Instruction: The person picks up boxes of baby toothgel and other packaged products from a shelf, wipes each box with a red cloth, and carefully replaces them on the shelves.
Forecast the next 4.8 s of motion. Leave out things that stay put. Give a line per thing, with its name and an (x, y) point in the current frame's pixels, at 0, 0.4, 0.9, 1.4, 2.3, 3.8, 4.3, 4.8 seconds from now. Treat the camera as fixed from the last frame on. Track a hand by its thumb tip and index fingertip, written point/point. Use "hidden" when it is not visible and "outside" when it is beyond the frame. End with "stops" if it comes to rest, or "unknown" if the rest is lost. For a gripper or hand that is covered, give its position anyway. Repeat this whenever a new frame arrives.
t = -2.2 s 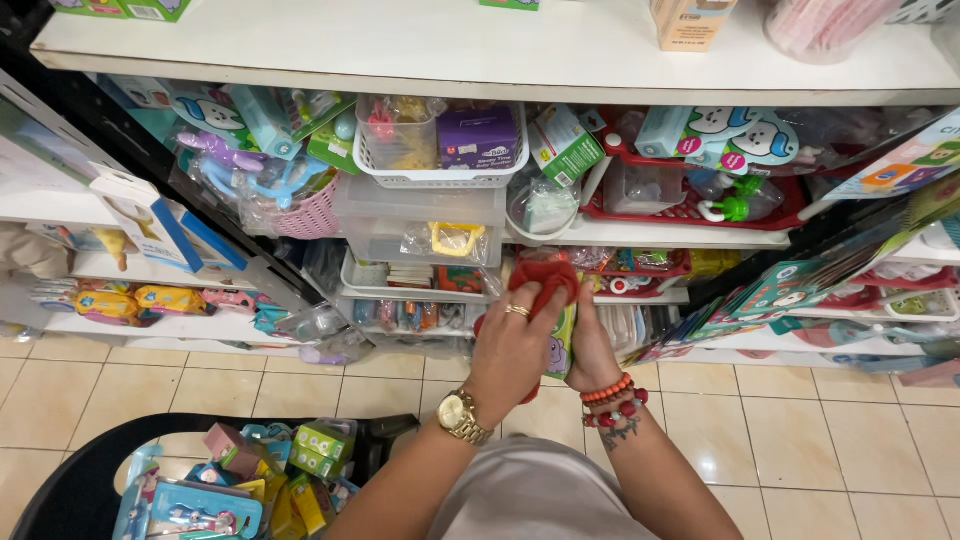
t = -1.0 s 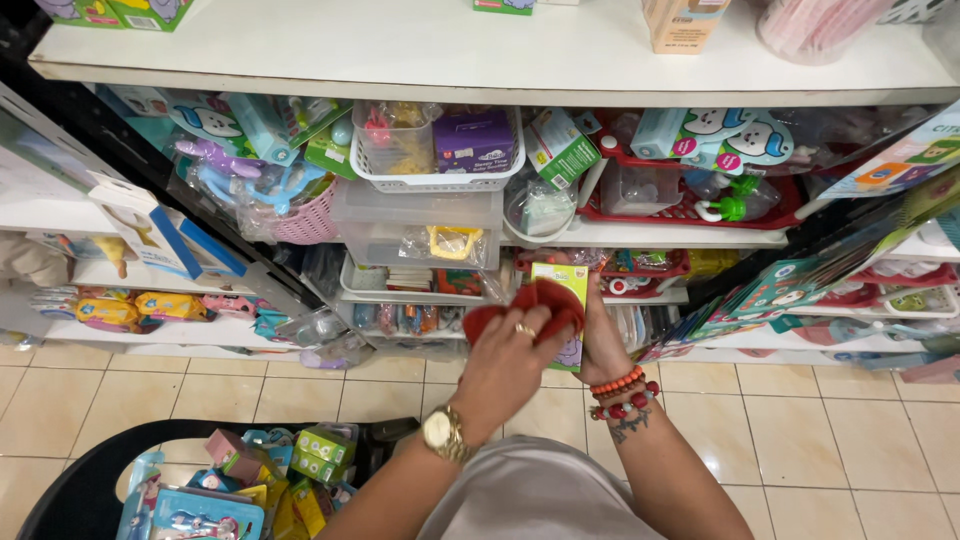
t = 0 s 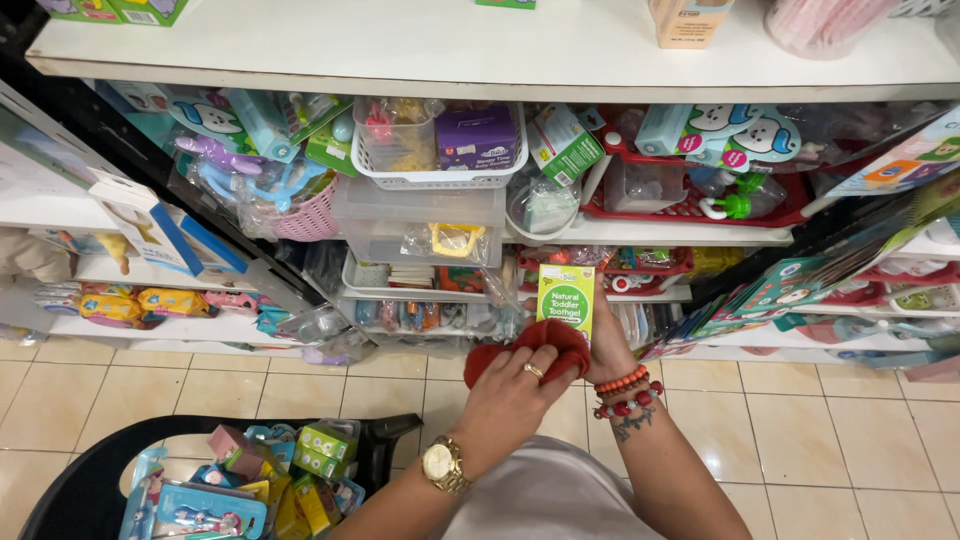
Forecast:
red cloth: (543, 343) (521, 270) (536, 337) (539, 295) (527, 302) (484, 322) (539, 322) (544, 310)
green toddler toothgel box: (566, 307) (561, 321) (570, 313) (570, 316) (566, 300) (572, 298) (550, 292) (555, 287)
left hand: (558, 381)/(572, 372) (524, 299)/(548, 289) (514, 367)/(555, 350) (527, 329)/(556, 311) (532, 336)/(551, 328) (480, 324)/(490, 304) (538, 356)/(563, 340) (552, 346)/(572, 329)
right hand: (601, 273)/(545, 281) (589, 272)/(538, 284) (593, 276)/(538, 282) (598, 271)/(542, 282) (594, 276)/(552, 285) (595, 265)/(549, 278) (581, 273)/(553, 283) (585, 273)/(539, 286)

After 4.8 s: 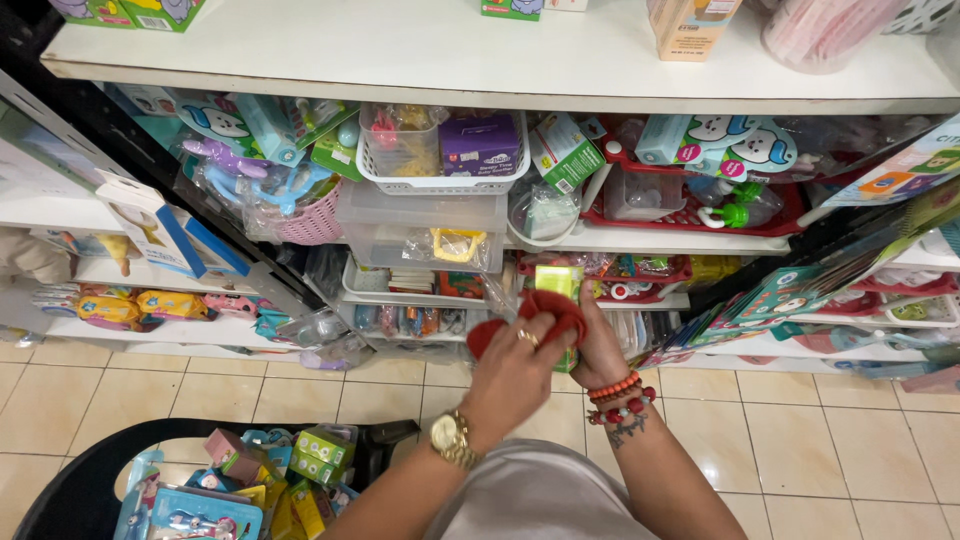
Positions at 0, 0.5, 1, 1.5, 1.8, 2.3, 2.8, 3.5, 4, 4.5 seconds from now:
red cloth: (546, 314) (532, 280) (543, 344) (538, 279) (523, 269) (547, 297) (551, 328) (519, 276) (521, 275) (547, 310)
green toddler toothgel box: (557, 291) (551, 335) (568, 309) (558, 321) (555, 317) (564, 327) (564, 295) (565, 320) (567, 313) (564, 291)
left hand: (553, 350)/(573, 333) (532, 305)/(556, 288) (526, 387)/(565, 362) (528, 299)/(557, 279) (514, 289)/(540, 271) (550, 328)/(574, 310) (565, 369)/(586, 356) (542, 305)/(553, 284) (532, 303)/(547, 289) (551, 346)/(576, 323)
right hand: (586, 278)/(540, 290) (566, 274)/(525, 286) (597, 282)/(548, 299) (586, 295)/(547, 279) (568, 289)/(552, 294) (589, 272)/(529, 285) (601, 276)/(546, 282) (584, 280)/(538, 286) (592, 275)/(546, 282) (596, 271)/(534, 283)

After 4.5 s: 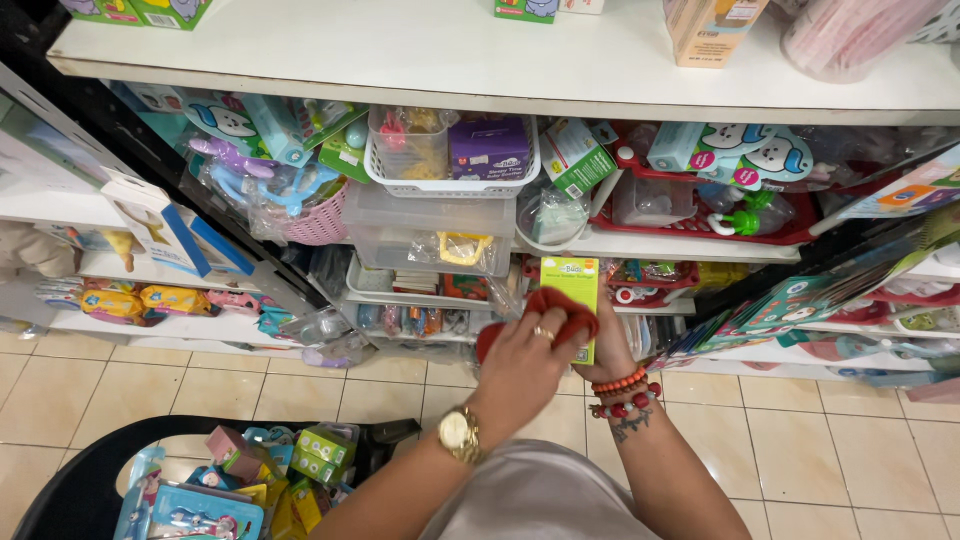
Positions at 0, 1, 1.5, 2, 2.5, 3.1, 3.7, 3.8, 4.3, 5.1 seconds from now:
red cloth: (554, 314) (543, 313) (554, 267) (549, 267) (552, 310) (558, 262) (550, 341) (547, 328) (545, 278) (562, 349)
green toddler toothgel box: (570, 294) (580, 310) (584, 316) (573, 312) (576, 290) (570, 325) (575, 298) (576, 301) (565, 317) (566, 307)
left hand: (557, 350)/(582, 327) (539, 340)/(562, 329) (542, 285)/(577, 266) (535, 296)/(566, 270) (558, 348)/(581, 333) (558, 293)/(586, 276) (553, 378)/(573, 367) (547, 360)/(570, 347) (537, 301)/(564, 281) (548, 394)/(590, 365)
right hand: (603, 275)/(540, 285) (606, 273)/(546, 275) (617, 285)/(571, 274) (599, 275)/(559, 273) (603, 272)/(555, 276) (586, 273)/(548, 282) (596, 276)/(556, 288) (591, 277)/(552, 289) (591, 285)/(540, 285) (604, 280)/(537, 286)

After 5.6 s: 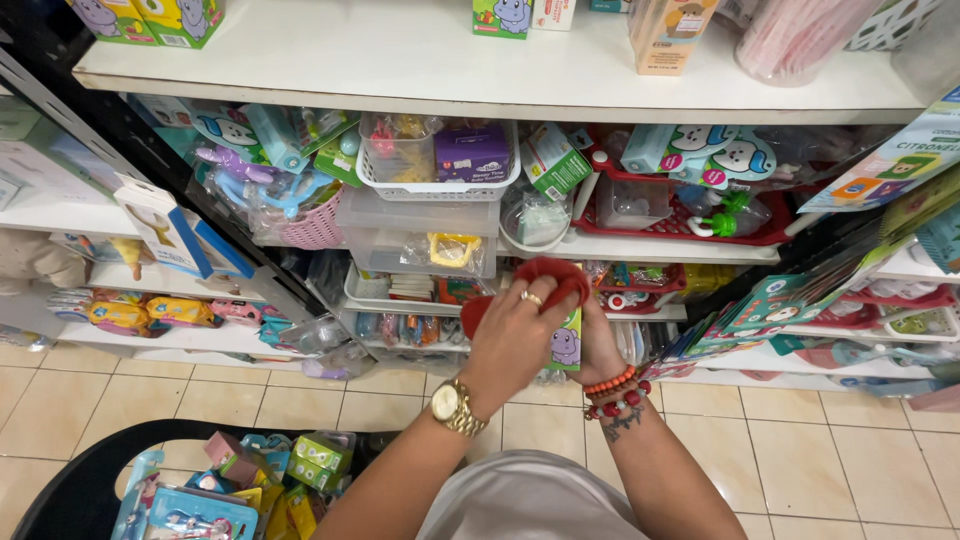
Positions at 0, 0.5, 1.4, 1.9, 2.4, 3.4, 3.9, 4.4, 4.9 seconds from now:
red cloth: (543, 282) (521, 291) (501, 306) (492, 265) (498, 280) (483, 281) (460, 282) (418, 290) (394, 291)
green toddler toothgel box: (564, 330) (554, 321) (562, 235) outside outside outside outside stops
yellow baby toothgel box: (182, 21) (182, 21) (182, 21) (182, 21) (182, 21) (182, 21) (182, 21) outside (216, 31)
left hand: (550, 321)/(575, 295) (524, 322)/(546, 309) (480, 338)/(513, 309) (479, 294)/(505, 269) (486, 300)/(506, 287) (480, 304)/(494, 285) (455, 297)/(470, 285) (420, 307)/(430, 293) (364, 248)/(373, 225)
right hand: (585, 267)/(532, 275) (584, 274)/(528, 283) (575, 217)/(541, 183) outside (504, 15)/outside outside outside outside (246, 37)/outside

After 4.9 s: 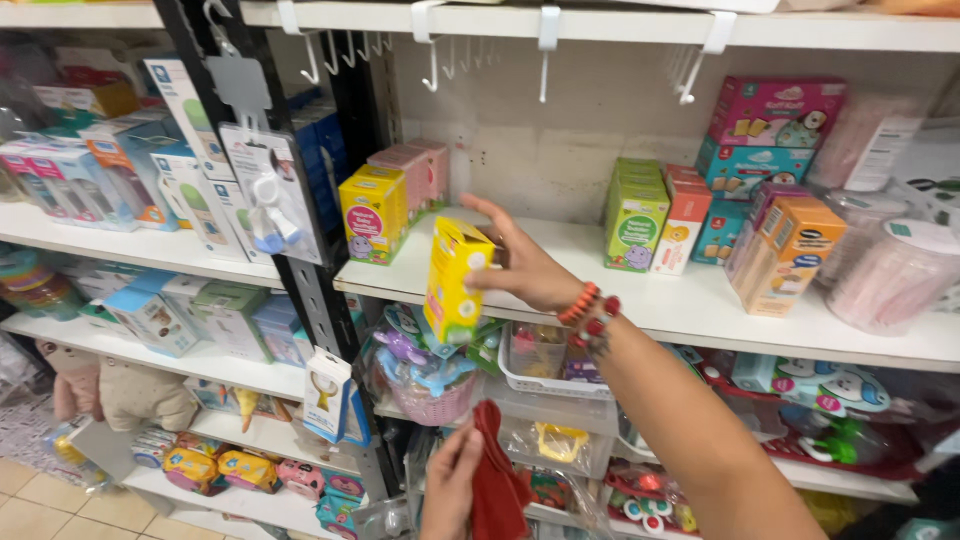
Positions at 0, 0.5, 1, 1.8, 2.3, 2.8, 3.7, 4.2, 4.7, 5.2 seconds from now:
red cloth: (497, 483) outside outside outside outside outside (641, 460) outside (668, 529) (630, 468)
yellow baby toothgel box: (456, 282) (598, 409) (648, 471) (648, 474) (652, 479) (635, 465) (660, 522) (671, 502) (666, 498) (668, 530)
left hand: (477, 436)/(482, 413) (556, 448)/(580, 449) (606, 509)/(614, 501) (608, 515)/(610, 494) (616, 524)/(615, 495) (606, 512)/(591, 480) (653, 492)/(662, 467) outside outside (634, 491)/(661, 484)
right hand: (463, 282)/(461, 200) (635, 409)/(620, 336) (702, 440)/(676, 416) (700, 448)/(700, 453) (704, 458)/(664, 441) (690, 453)/(696, 399) (690, 467)/(632, 452) (706, 473)/(668, 454) (703, 472)/(665, 452) (697, 482)/(662, 467)

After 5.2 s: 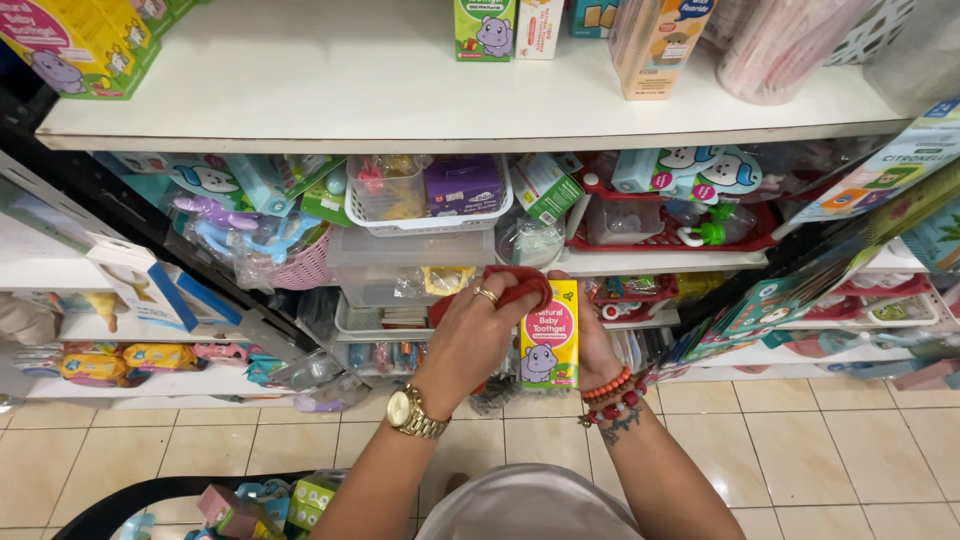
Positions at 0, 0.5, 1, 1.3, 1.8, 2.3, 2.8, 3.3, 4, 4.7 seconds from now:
red cloth: (507, 289) (521, 372) (464, 363) (544, 374) (543, 325) (544, 324) (559, 379) (552, 308) (521, 308) (557, 318)
yellow baby toothgel box: (549, 334) (559, 328) (550, 333) (553, 322) (555, 350) (560, 358) (574, 333) (568, 348) (546, 355) (574, 363)
left hand: (511, 311)/(537, 299) (515, 390)/(543, 379) (466, 349)/(473, 324) (536, 402)/(568, 385) (549, 358)/(572, 343) (543, 347)/(567, 339) (548, 412)/(578, 399) (551, 329)/(576, 315) (529, 326)/(543, 301) (560, 343)/(581, 326)
right hand: (580, 286)/(548, 279) (609, 299)/(559, 271) (571, 301)/(562, 276) (586, 289)/(553, 284) (589, 294)/(531, 304) (587, 282)/(536, 284) (597, 292)/(556, 301) (567, 294)/(532, 288) (584, 296)/(525, 293) (600, 294)/(542, 281)

